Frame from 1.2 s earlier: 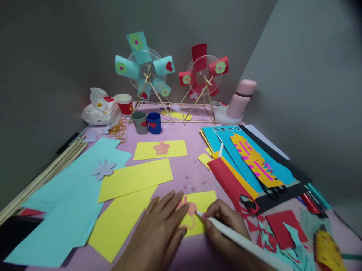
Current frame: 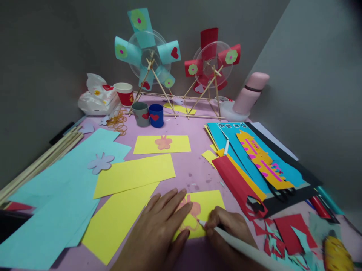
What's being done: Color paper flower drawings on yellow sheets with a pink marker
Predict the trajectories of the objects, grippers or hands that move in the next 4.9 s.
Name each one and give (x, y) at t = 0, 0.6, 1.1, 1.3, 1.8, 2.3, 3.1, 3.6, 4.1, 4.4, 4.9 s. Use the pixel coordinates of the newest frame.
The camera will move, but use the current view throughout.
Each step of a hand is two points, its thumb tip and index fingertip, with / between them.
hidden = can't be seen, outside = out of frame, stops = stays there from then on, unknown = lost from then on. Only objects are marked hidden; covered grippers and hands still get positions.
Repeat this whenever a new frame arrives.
white marker with pink tip: (239, 244) (238, 248) (235, 242) (234, 243) (234, 244) (236, 250) (231, 250) (232, 250) (235, 246) stops
right hand: (210, 226)/(213, 236) (210, 233)/(213, 243) (209, 225)/(210, 235) (207, 225)/(207, 235) (208, 225)/(210, 235) (210, 232)/(212, 244) (205, 231)/(207, 244) (206, 233)/(208, 245) (207, 228)/(209, 238) (207, 225)/(207, 235) (207, 226)/(210, 238)

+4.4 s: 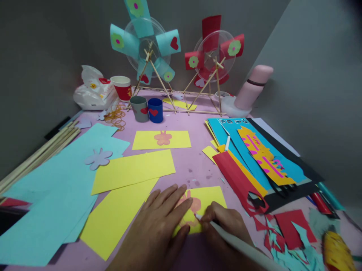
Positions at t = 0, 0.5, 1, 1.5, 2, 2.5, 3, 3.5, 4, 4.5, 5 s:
white marker with pink tip: (234, 242) (235, 241) (232, 241) (234, 243) (233, 247) (229, 242) (233, 246) (223, 238) (226, 241) (222, 242) (225, 244)
right hand: (207, 221)/(207, 231) (207, 222)/(210, 233) (207, 223)/(206, 232) (207, 222)/(208, 234) (207, 227)/(207, 241) (206, 220)/(204, 230) (207, 226)/(208, 240) (203, 221)/(203, 226) (203, 219)/(204, 229) (198, 221)/(197, 231) (198, 228)/(200, 240)

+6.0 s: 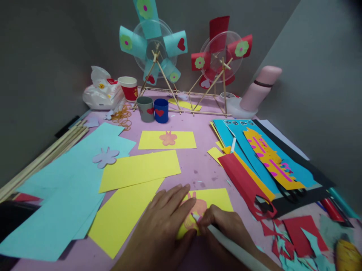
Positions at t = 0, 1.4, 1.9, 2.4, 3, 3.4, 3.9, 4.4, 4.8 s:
white marker with pink tip: (230, 244) (238, 247) (232, 243) (232, 247) (232, 246) (236, 245) (237, 246) (232, 247) (236, 246)
right hand: (206, 224)/(204, 233) (211, 227)/(212, 240) (209, 223)/(207, 233) (206, 233)/(208, 245) (207, 227)/(204, 237) (212, 224)/(210, 233) (213, 228)/(212, 238) (206, 229)/(205, 238) (211, 228)/(210, 240)

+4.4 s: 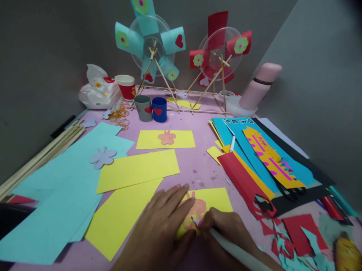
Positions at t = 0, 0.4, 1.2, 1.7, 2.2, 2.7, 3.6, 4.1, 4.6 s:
white marker with pink tip: (231, 247) (235, 246) (234, 248) (233, 249) (232, 246) (232, 246) (233, 249) (244, 238) (244, 254)
right hand: (205, 229)/(204, 239) (210, 229)/(209, 240) (210, 229)/(208, 241) (207, 234)/(206, 243) (209, 227)/(204, 236) (208, 229)/(205, 238) (208, 230)/(206, 241) (213, 222)/(216, 229) (209, 231)/(210, 235)

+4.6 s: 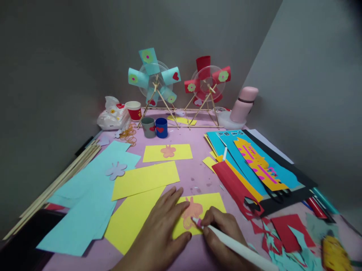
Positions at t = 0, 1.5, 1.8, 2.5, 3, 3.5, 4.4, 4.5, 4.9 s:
white marker with pink tip: (233, 244) (224, 245) (226, 246) (231, 244) (240, 237) (231, 238) (227, 241) (226, 241) (231, 242)
right hand: (205, 227)/(206, 231) (199, 230)/(200, 239) (201, 230)/(203, 241) (203, 226)/(202, 237) (212, 223)/(215, 230) (208, 224)/(208, 231) (205, 223)/(203, 232) (204, 224)/(202, 235) (205, 226)/(205, 238)

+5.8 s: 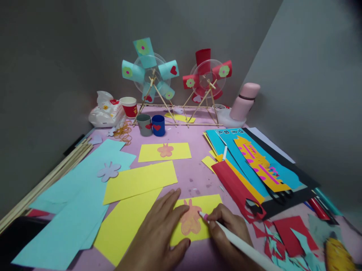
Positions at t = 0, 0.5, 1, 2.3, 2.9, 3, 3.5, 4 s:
white marker with pink tip: (238, 242) (236, 250) (234, 252) (236, 250) (239, 249) stops
right hand: (211, 222)/(212, 228) (210, 237)/(209, 243) (208, 237)/(208, 246) (209, 235)/(210, 246) (212, 234)/(212, 244) stops

